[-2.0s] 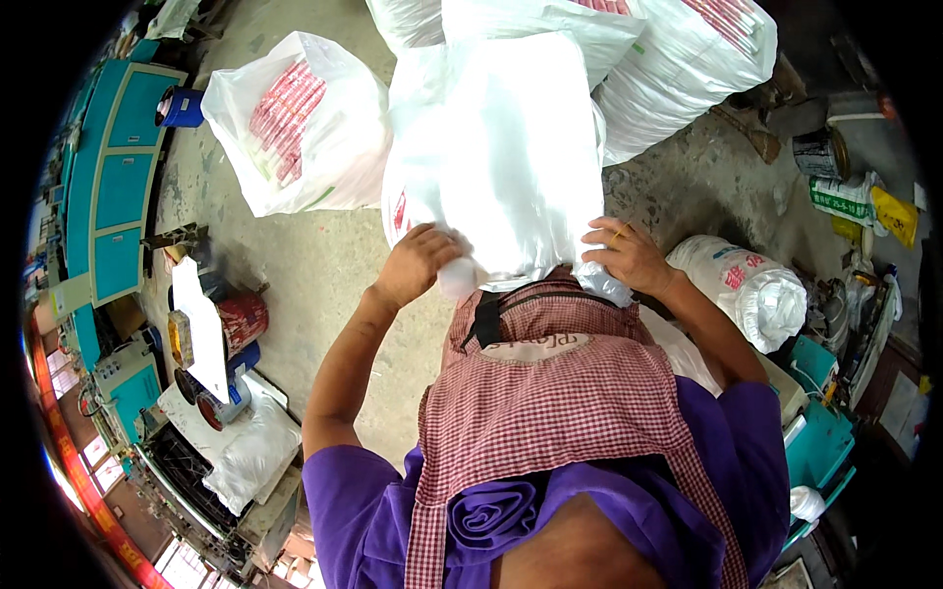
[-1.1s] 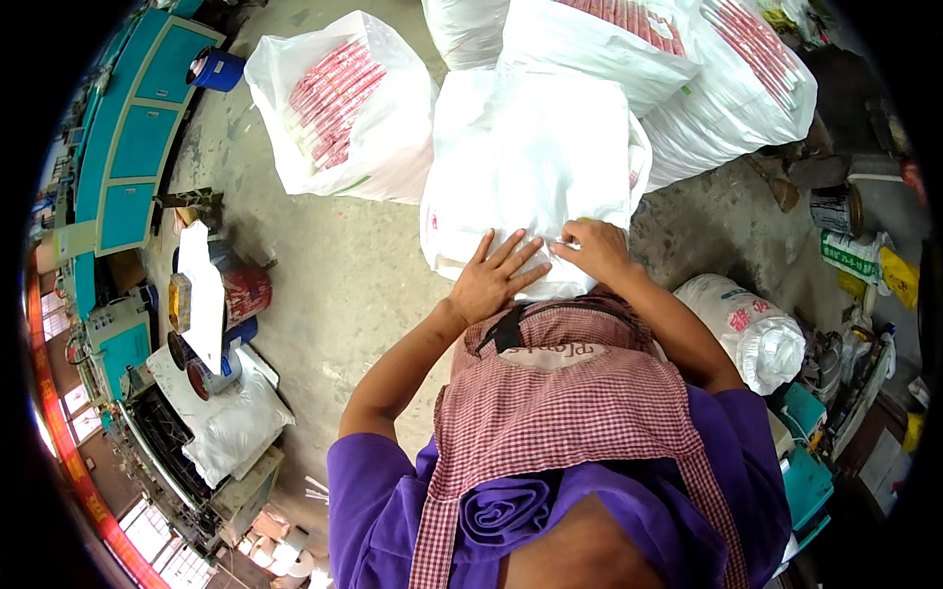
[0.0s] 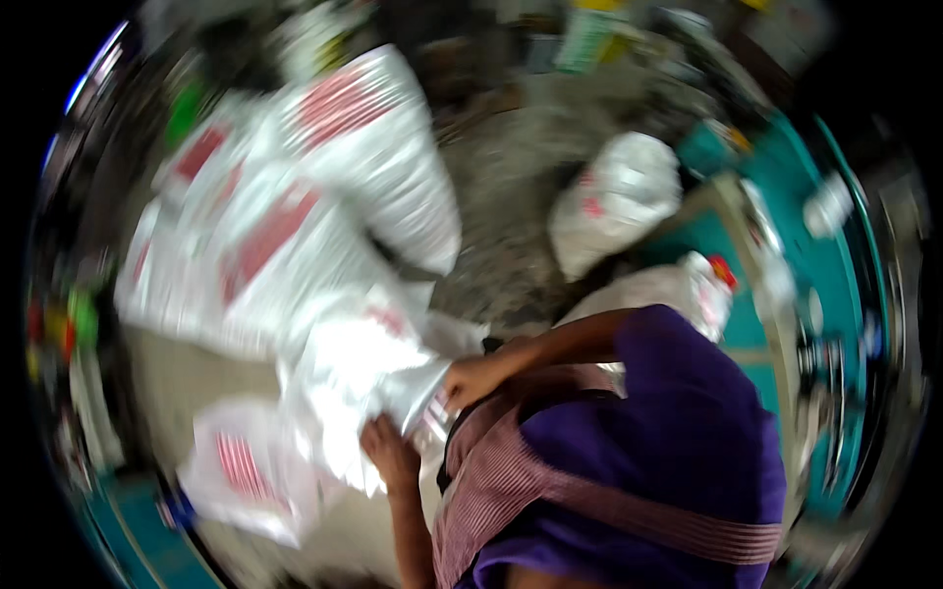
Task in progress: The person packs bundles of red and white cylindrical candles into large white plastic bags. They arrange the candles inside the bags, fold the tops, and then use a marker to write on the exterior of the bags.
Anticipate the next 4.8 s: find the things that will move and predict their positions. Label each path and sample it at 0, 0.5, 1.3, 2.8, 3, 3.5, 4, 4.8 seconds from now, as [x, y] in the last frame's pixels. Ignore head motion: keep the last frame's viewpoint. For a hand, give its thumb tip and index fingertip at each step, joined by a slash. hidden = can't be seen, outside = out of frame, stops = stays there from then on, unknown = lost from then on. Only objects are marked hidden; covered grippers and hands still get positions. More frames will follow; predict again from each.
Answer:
folded bundle of plain white plastic bags: [386, 390] [398, 411] [444, 399] [394, 395] [416, 407] [422, 467] [545, 304] [646, 145]
left hand: [408, 434]/[384, 416] [412, 470]/[397, 438] [417, 447]/[409, 426] [364, 457]/[368, 416] [380, 475]/[385, 435] [439, 416]/[389, 384] [552, 302]/[537, 282] [668, 235]/[645, 186]
right hand: [450, 410]/[455, 404] [398, 368]/[390, 364] [436, 392]/[426, 388] [381, 366]/[360, 375] [405, 388]/[385, 396] [492, 383]/[455, 367] [656, 326]/[628, 304] [687, 214]/[694, 191]

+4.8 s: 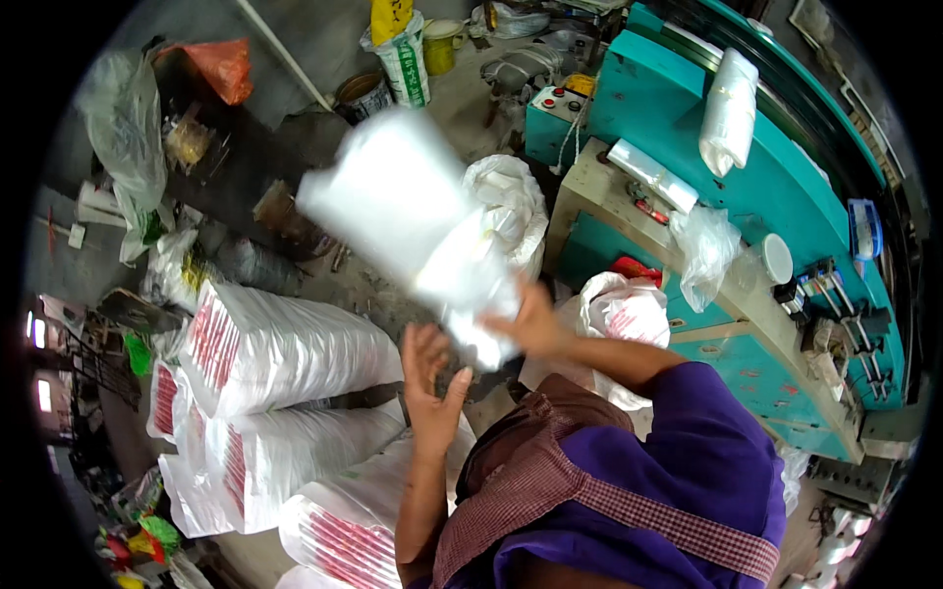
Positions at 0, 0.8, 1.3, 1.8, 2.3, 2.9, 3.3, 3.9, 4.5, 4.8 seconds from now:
full white sack of red and white rolls: [354, 523] [369, 535] [370, 525] [370, 529] [368, 526] [378, 527] [368, 536] [348, 554] [329, 542] [317, 551]
folded bundle of plain white plastic bags: [424, 228] [636, 197] [636, 197] [636, 197] [636, 197] hidden hidden hidden hidden hidden
red and white printed bundle: hidden hidden hidden hidden hidden outside [361, 588] outside [360, 569] [380, 560]
left hand: [458, 373]/[406, 335] [383, 570]/[372, 569] [378, 586]/[356, 583] outside/[352, 585] outside outside [378, 588]/[343, 584] outside [364, 588]/[349, 573] [384, 580]/[379, 563]
right hand: [480, 319]/[491, 262] [513, 171]/[504, 171] [371, 530]/[354, 509] [367, 531]/[355, 501] [370, 521]/[363, 489] [382, 509]/[385, 479] [389, 517]/[388, 494] [383, 535]/[378, 498] [388, 539]/[385, 509] [396, 520]/[399, 507]

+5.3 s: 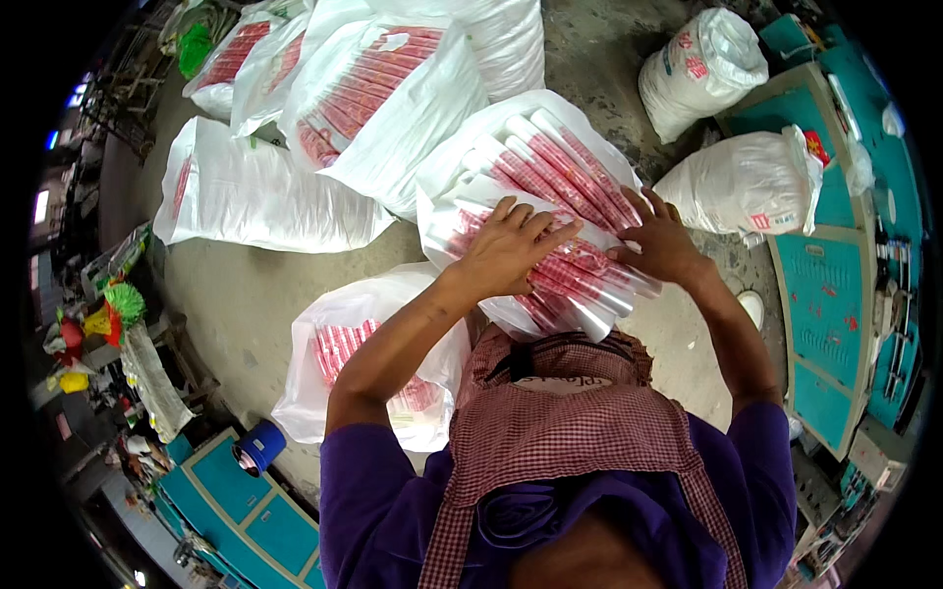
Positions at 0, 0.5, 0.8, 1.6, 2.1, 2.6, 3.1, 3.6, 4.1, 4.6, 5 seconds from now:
full white sack of red and white rolls: [523, 191] [523, 191] [502, 195] [516, 214] [488, 220] [497, 234] [499, 235] [505, 223] [511, 230] [507, 224] [517, 226]
red and white printed bundle: [553, 253] [536, 229] [614, 227] [625, 195] [582, 209] [605, 187] [571, 195] [561, 176] [564, 172] [556, 175] [547, 176]
left hand: [531, 280]/[578, 224] [512, 269]/[508, 236] [549, 232]/[561, 214] [616, 188]/[613, 176] [580, 209]/[582, 195] [569, 213]/[562, 205] [563, 225]/[552, 231] [522, 192]/[530, 176] [647, 236]/[658, 195] [621, 250]/[620, 234] [620, 262]/[619, 246]
right hand: [614, 260]/[621, 233] [562, 251]/[550, 181] [644, 263]/[637, 199] [670, 238]/[655, 169] [605, 237]/[594, 168] [625, 198]/[615, 152] [590, 218]/[594, 175] [546, 188]/[558, 148] [623, 270]/[631, 242] [635, 258]/[641, 246] [653, 248]/[652, 242]

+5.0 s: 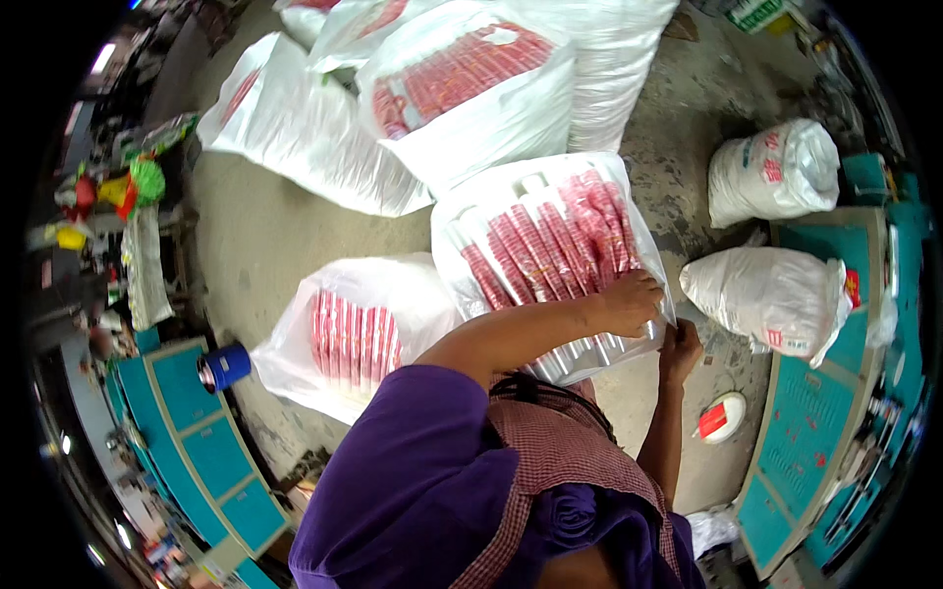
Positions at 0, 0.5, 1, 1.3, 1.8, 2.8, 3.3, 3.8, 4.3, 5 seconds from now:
partly filled white sack of red and white rolls: [357, 331] [357, 331] [357, 331] [357, 331] [361, 342] [381, 328] [398, 324] [390, 330] [374, 351] [385, 335]
marker pen: hidden hidden hidden hidden hidden [336, 553] [282, 579] [280, 577] [282, 577] [275, 574]
left hand: [637, 333]/[642, 318] [625, 348]/[649, 309] [593, 342]/[608, 306] [473, 403]/[473, 376] [421, 419]/[416, 402] [345, 392]/[342, 363] [356, 382]/[358, 356] [357, 383]/[357, 359] [368, 417]/[374, 395] [363, 356]/[363, 330]
right hand: [671, 331]/[673, 324] [668, 317]/[684, 301] [595, 406]/[588, 401] [552, 459]/[542, 439] [487, 468]/[478, 451] [314, 544]/[320, 534] outside/[259, 588] outside/[258, 585] [274, 588]/[258, 582] outside/[253, 575]

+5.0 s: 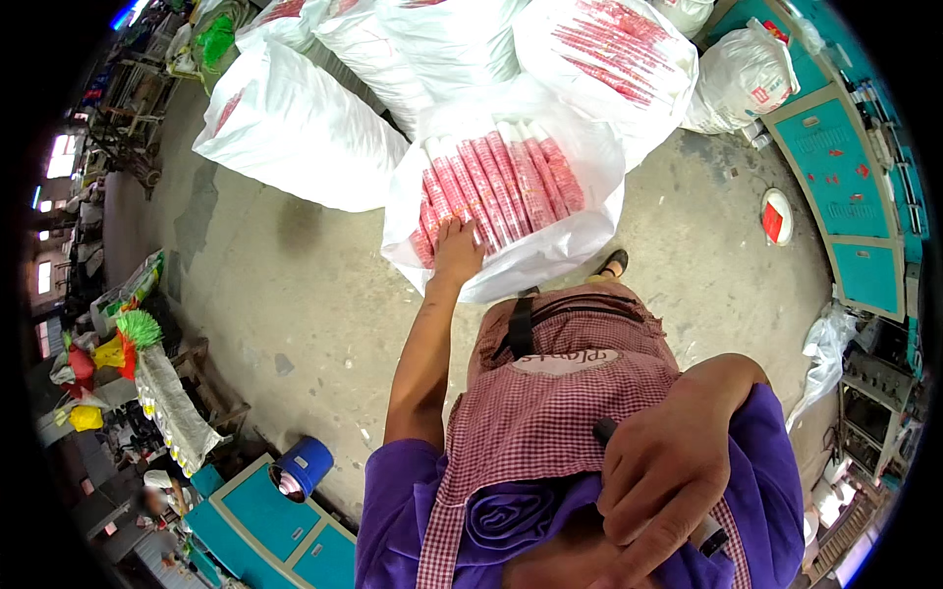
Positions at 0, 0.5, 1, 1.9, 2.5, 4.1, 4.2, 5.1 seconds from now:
marker pen: [663, 489] [667, 487] [647, 485] [682, 241] [868, 218] hidden hidden hidden
left hand: [484, 247]/[471, 218] [489, 252]/[475, 215] [489, 254]/[474, 215] [664, 268]/[664, 240] [773, 254]/[773, 243] [785, 69]/[778, 63] [786, 69]/[778, 64] [779, 55]/[771, 50]
right hand: [692, 548]/[602, 574] [662, 548]/[605, 581] [637, 541]/[588, 567] [686, 250]/[679, 236] [883, 235]/[873, 214] unknown

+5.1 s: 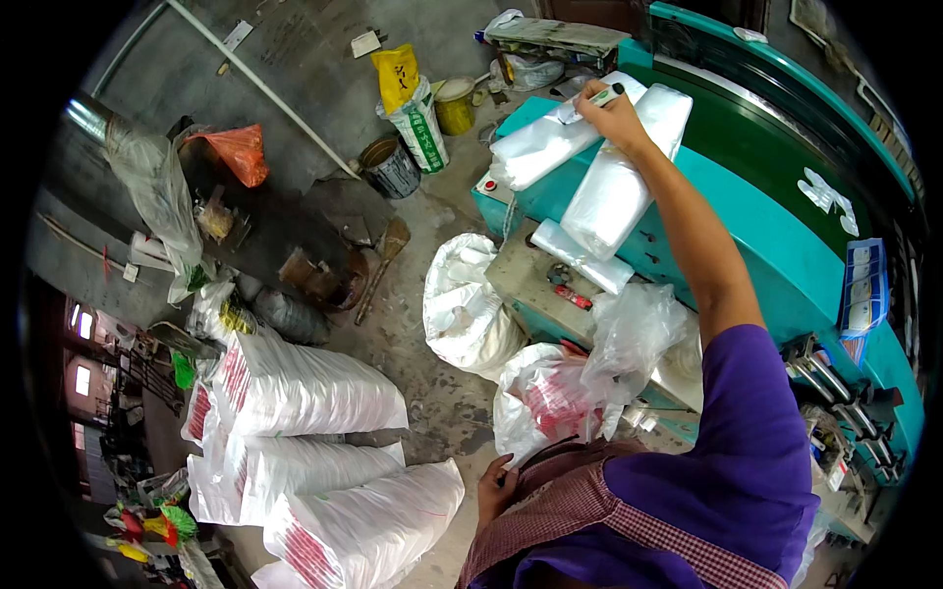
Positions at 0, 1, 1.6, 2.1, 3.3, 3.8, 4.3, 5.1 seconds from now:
marker pen: [598, 100] [598, 98] [605, 95] [605, 94] [613, 91] [612, 97] [621, 99] [623, 96]
left hand: [515, 471]/[510, 457] [510, 484]/[506, 471] stops
right hand: [574, 99]/[580, 105] [573, 100]/[581, 106] [581, 93]/[586, 98] [583, 92]/[588, 97] [591, 93]/[596, 98] [587, 102]/[592, 109] [594, 99]/[598, 103] [597, 96]/[600, 100]

